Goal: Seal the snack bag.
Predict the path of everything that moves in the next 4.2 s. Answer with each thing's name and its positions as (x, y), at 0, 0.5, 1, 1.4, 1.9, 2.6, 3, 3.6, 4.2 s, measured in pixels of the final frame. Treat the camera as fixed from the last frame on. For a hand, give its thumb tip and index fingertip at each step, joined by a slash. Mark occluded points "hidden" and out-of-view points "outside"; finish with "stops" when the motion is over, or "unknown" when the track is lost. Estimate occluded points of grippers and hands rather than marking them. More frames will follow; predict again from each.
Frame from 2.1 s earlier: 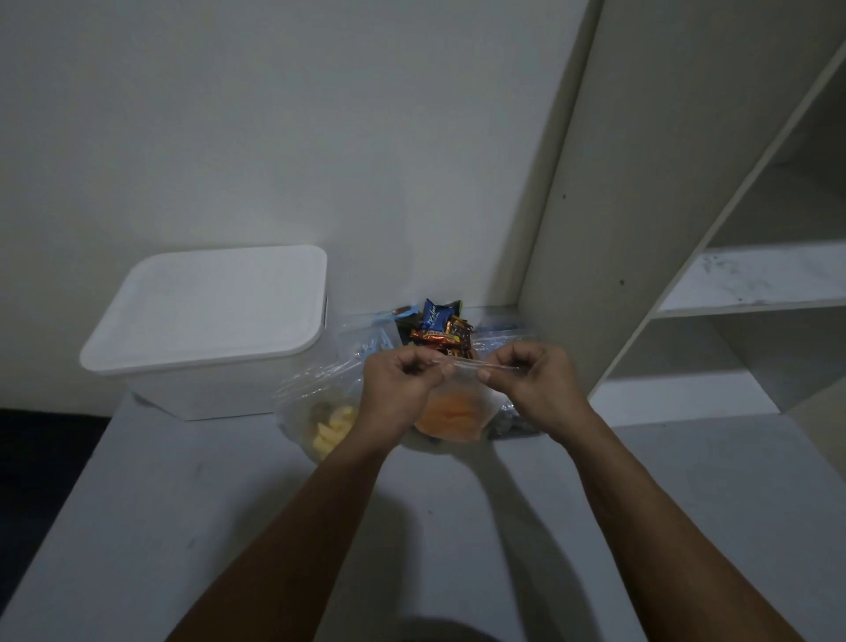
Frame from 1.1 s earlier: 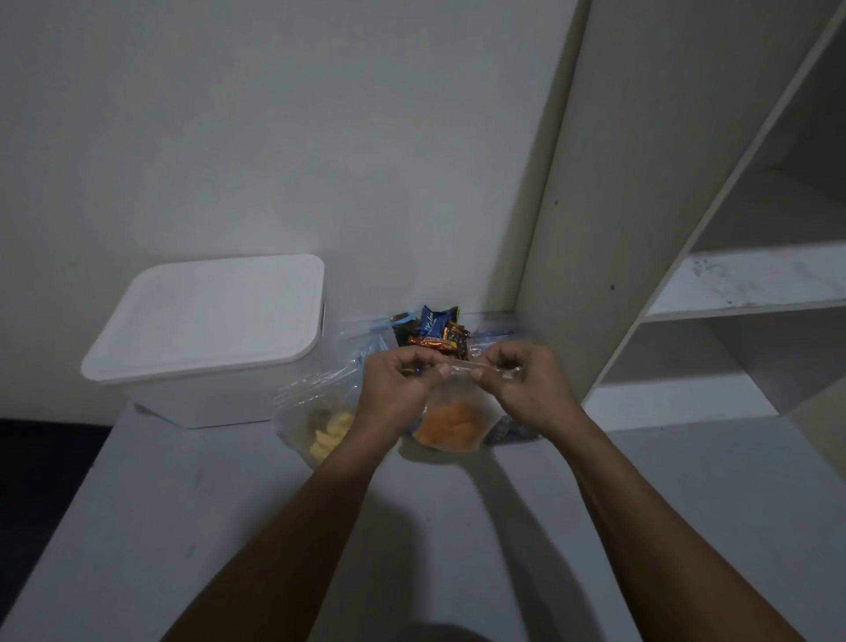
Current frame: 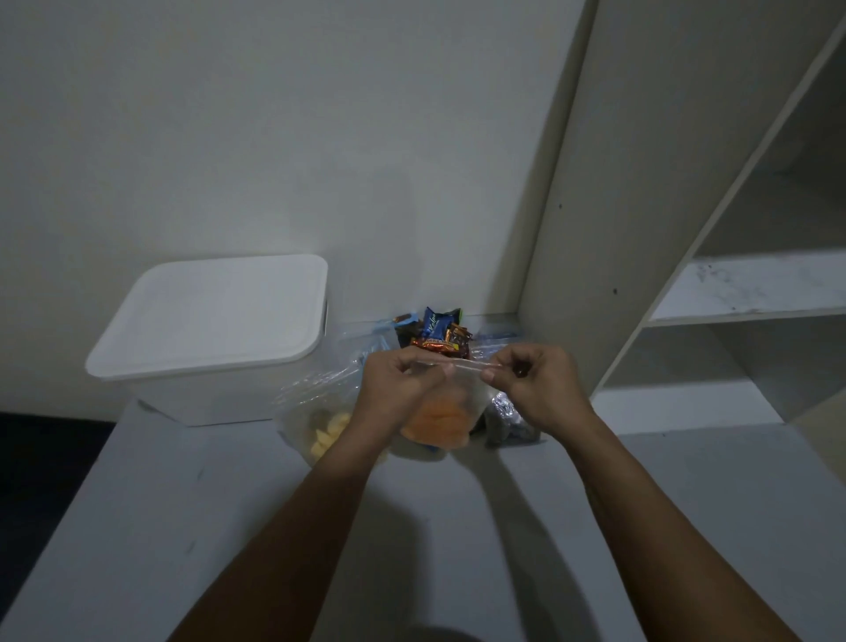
zip bag of orange snacks: (444, 405) (445, 393) (447, 393) (446, 399) (436, 415) (369, 461) (360, 461) stops
zip bag of dark cookies: (508, 408) (508, 408) (508, 408) (508, 408) (508, 408) (508, 408) (508, 408) (490, 373) (497, 371)
left hand: (449, 366)/(451, 359) (427, 345)/(405, 344) (440, 365)/(448, 380) (436, 377)/(445, 385) (415, 395)/(428, 399) (336, 436)/(342, 444) (325, 450)/(330, 458) (428, 421)/(425, 408) (498, 409)/(490, 387)
right hand: (480, 371)/(486, 372) (475, 366)/(481, 365) (464, 385)/(467, 379) (453, 393)/(459, 386) (452, 387)/(451, 403) (385, 417)/(387, 419) (375, 412)/(370, 416) (497, 387)/(493, 377) (516, 414)/(518, 404)

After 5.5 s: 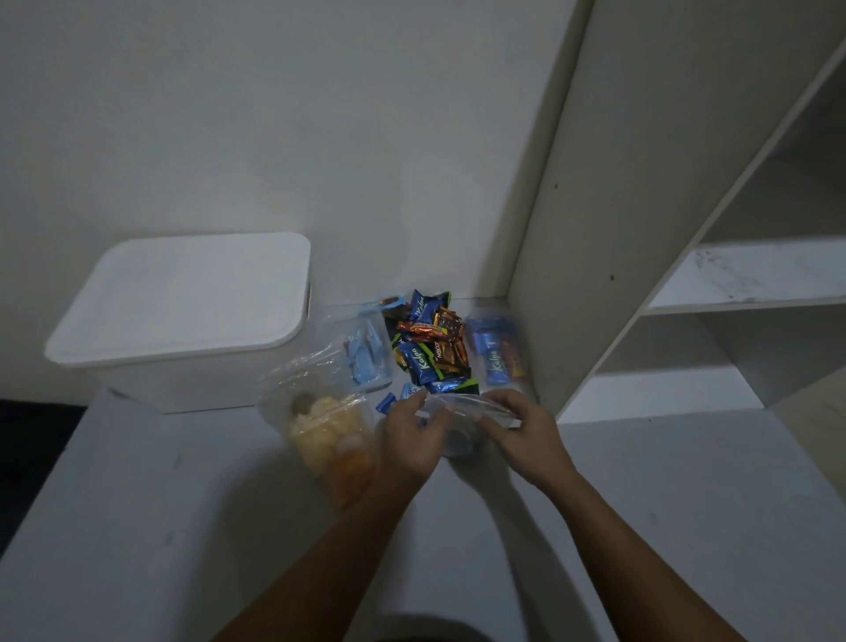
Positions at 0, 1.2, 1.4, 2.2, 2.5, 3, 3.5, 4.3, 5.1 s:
zip bag of dark cookies: (463, 425) (455, 437) (454, 421) (455, 418) (454, 425) (451, 411) (441, 413) (434, 407) (445, 380)
left hand: (448, 402)/(432, 391) (450, 402)/(457, 410) (448, 393)/(454, 400) (443, 379)/(448, 384) (450, 378)/(450, 379) (448, 375)/(447, 373) (442, 366)/(439, 365) (440, 362)/(429, 365) (428, 336)/(426, 364)
right hand: (477, 412)/(479, 399) (476, 400)/(475, 392) (462, 410)/(467, 380) (471, 389)/(472, 360) (474, 382)/(479, 361) (472, 378)/(473, 331) (474, 372)/(473, 335) (481, 375)/(489, 338) (474, 367)/(485, 346)

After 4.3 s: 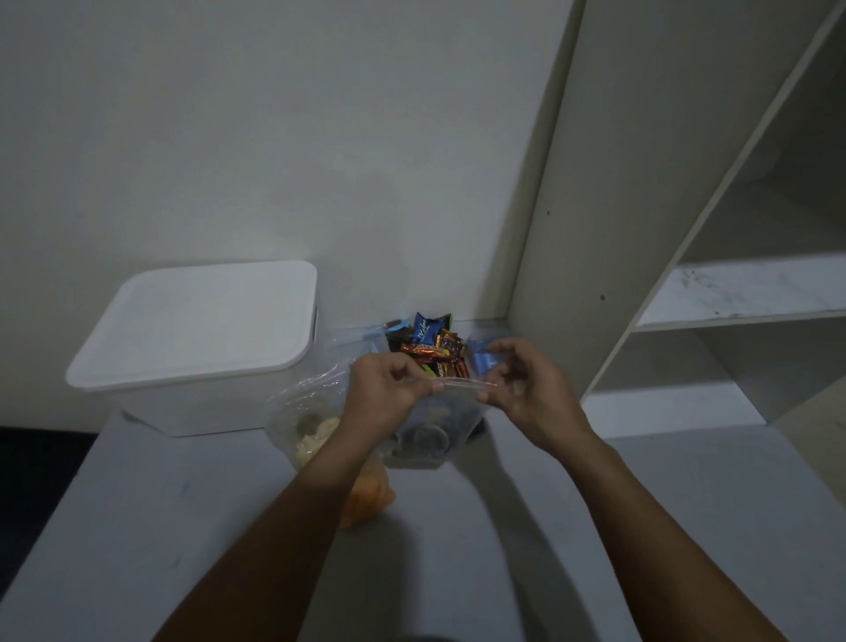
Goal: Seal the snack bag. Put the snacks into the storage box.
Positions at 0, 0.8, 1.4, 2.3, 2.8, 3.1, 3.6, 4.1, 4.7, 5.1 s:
zip bag of dark cookies: (435, 424) (445, 398) (440, 414) (386, 500) (359, 502) (352, 499) stops
white storage box lid: (201, 323) (201, 323) (201, 323) (201, 323) (201, 323) (201, 323) (184, 319) (150, 285) (82, 386) (43, 510)
left hand: (440, 381)/(430, 384) (429, 355)/(427, 383) (431, 392)/(434, 399) (346, 492)/(347, 496) (270, 466)/(265, 454) (145, 390)/(122, 385) (78, 366)/(73, 375) (40, 312)/(23, 318) outside outside
right hand: (480, 392)/(486, 356) (473, 385)/(483, 363) (459, 389)/(457, 401) (394, 444)/(394, 448) (354, 427)/(356, 414) (301, 364)/(311, 344) (280, 339)/(291, 340) (259, 294)/(265, 299) (196, 376)/(227, 370) (172, 501)/(188, 498)

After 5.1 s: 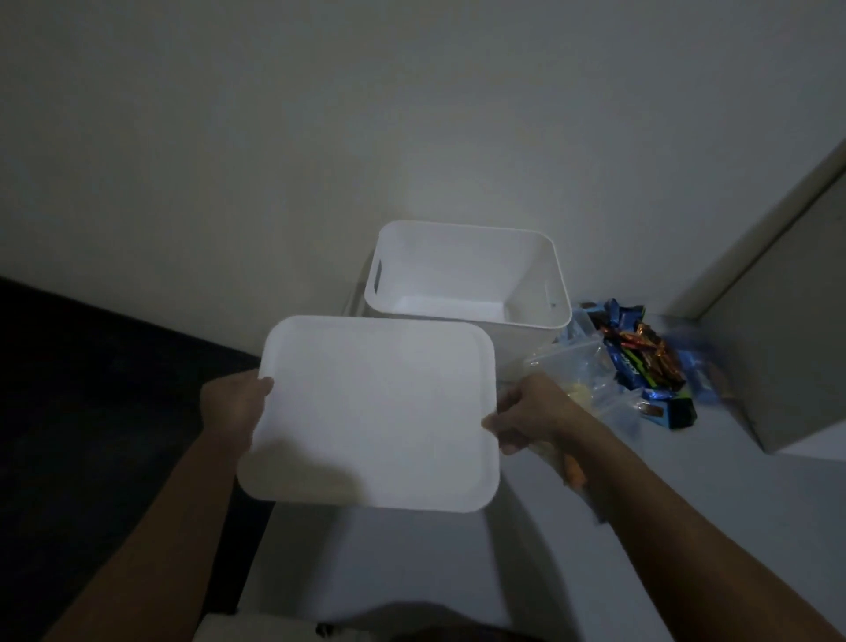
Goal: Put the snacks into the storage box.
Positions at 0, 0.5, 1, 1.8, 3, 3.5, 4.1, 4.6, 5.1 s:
zip bag of orange snacks: (574, 466) (574, 466) (574, 466) (574, 466) (579, 433) (522, 251) (493, 304) stops
zip bag of dark cookies: (608, 443) (608, 443) (608, 443) (608, 443) (683, 402) (631, 227) (532, 275) (551, 297) (551, 297)
zip bag of yellow snacks: (575, 381) (575, 381) (575, 381) (575, 381) (575, 381) (575, 381) (575, 381) (575, 381) (577, 418)
white storage box lid: (374, 412) (394, 463) (411, 459) stops
left hand: (270, 385)/(272, 385) (329, 446)/(316, 448) (379, 418)/(353, 398) (656, 344)/(654, 341) (617, 399)/(602, 403) (539, 213)/(537, 220) (508, 278)/(502, 282) (524, 271)/(521, 282) (536, 387)/(535, 376)
right hand: (488, 427)/(496, 427) (494, 494)/(501, 485) (519, 451)/(516, 443) (711, 373)/(712, 372) (700, 382)/(710, 378) (659, 165)/(658, 175) (536, 262)/(538, 263) (599, 300)/(590, 297) (608, 393)/(594, 380)

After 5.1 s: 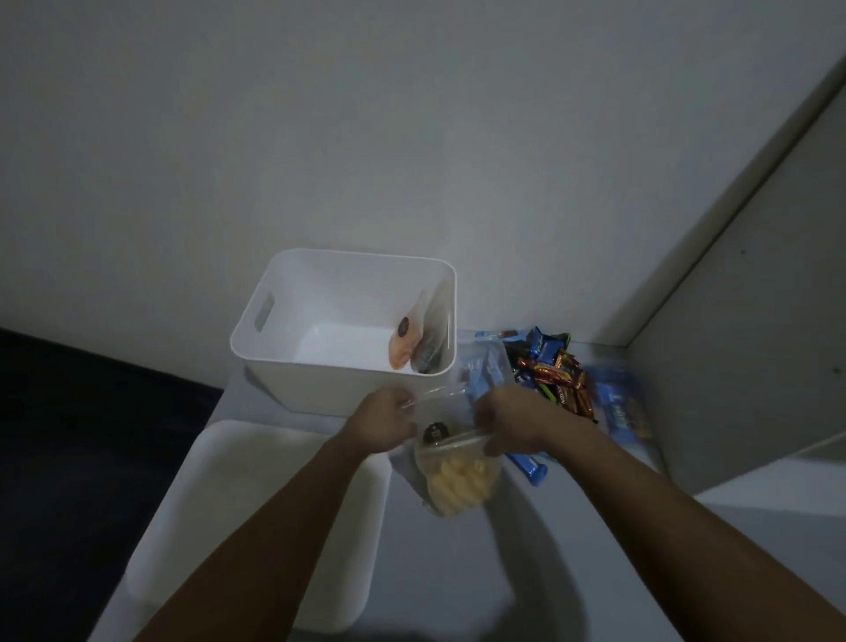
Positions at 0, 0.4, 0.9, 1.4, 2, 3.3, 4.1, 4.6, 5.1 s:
zip bag of yellow snacks: (459, 471) (498, 446) (423, 279) (419, 343) stops
small zip bag of tan crackers: (435, 426) (406, 441) (356, 301) (381, 364) (389, 371) (398, 365) stops
clear container of dark blue wafer packs: (619, 405) (619, 405) (619, 405) (619, 405) (619, 405) (614, 404) (602, 402) (578, 386) (541, 373)
left hand: (413, 438)/(416, 424) (412, 398)/(406, 406) (342, 261)/(345, 267) (382, 348)/(377, 347) (402, 363)/(397, 363) (569, 407)/(563, 411) (606, 415)/(600, 411) (587, 375)/(577, 391) (531, 369)/(527, 388)
right hand: (486, 447)/(475, 431) (525, 394)/(538, 404) (465, 236)/(453, 221) (409, 332)/(432, 294) (434, 333)/(439, 319) (633, 397)/(640, 405) (626, 403)/(623, 410) (573, 385)/(581, 387) (574, 369)/(578, 362)

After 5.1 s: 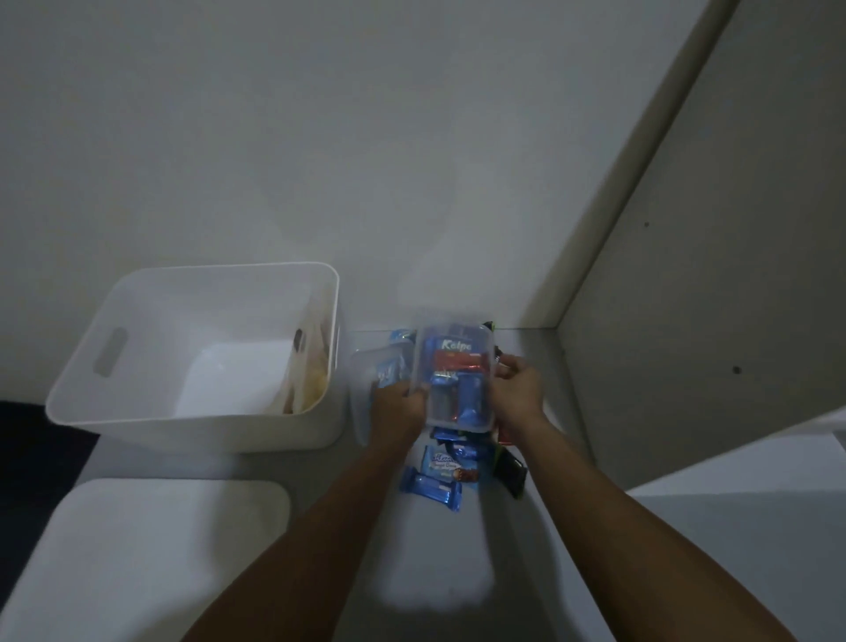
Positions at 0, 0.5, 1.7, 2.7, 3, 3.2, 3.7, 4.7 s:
white storage box lid: (143, 563) (143, 563) (143, 563) (143, 563) (143, 563) (143, 563) (129, 601) (64, 513)
clear container of dark blue wafer packs: (455, 376) (389, 385) (192, 294) (183, 369) (164, 373) (164, 373) (164, 373) hidden
clear container of light blue packs: (379, 384) (388, 422) (249, 345) (220, 397) hidden hidden hidden hidden
left hand: (428, 383)/(430, 402) (359, 418)/(371, 426) (161, 294)/(169, 302) (80, 335)/(84, 316) (78, 340)/(100, 355) (37, 348)/(94, 371) (40, 523)/(32, 550) outside
right hand: (482, 372)/(488, 363) (429, 384)/(424, 380) (244, 310)/(252, 310) (216, 381)/(229, 380) (190, 381)/(227, 368) (189, 359)/(220, 347) (194, 548)/(231, 537) (200, 516)/(225, 455)

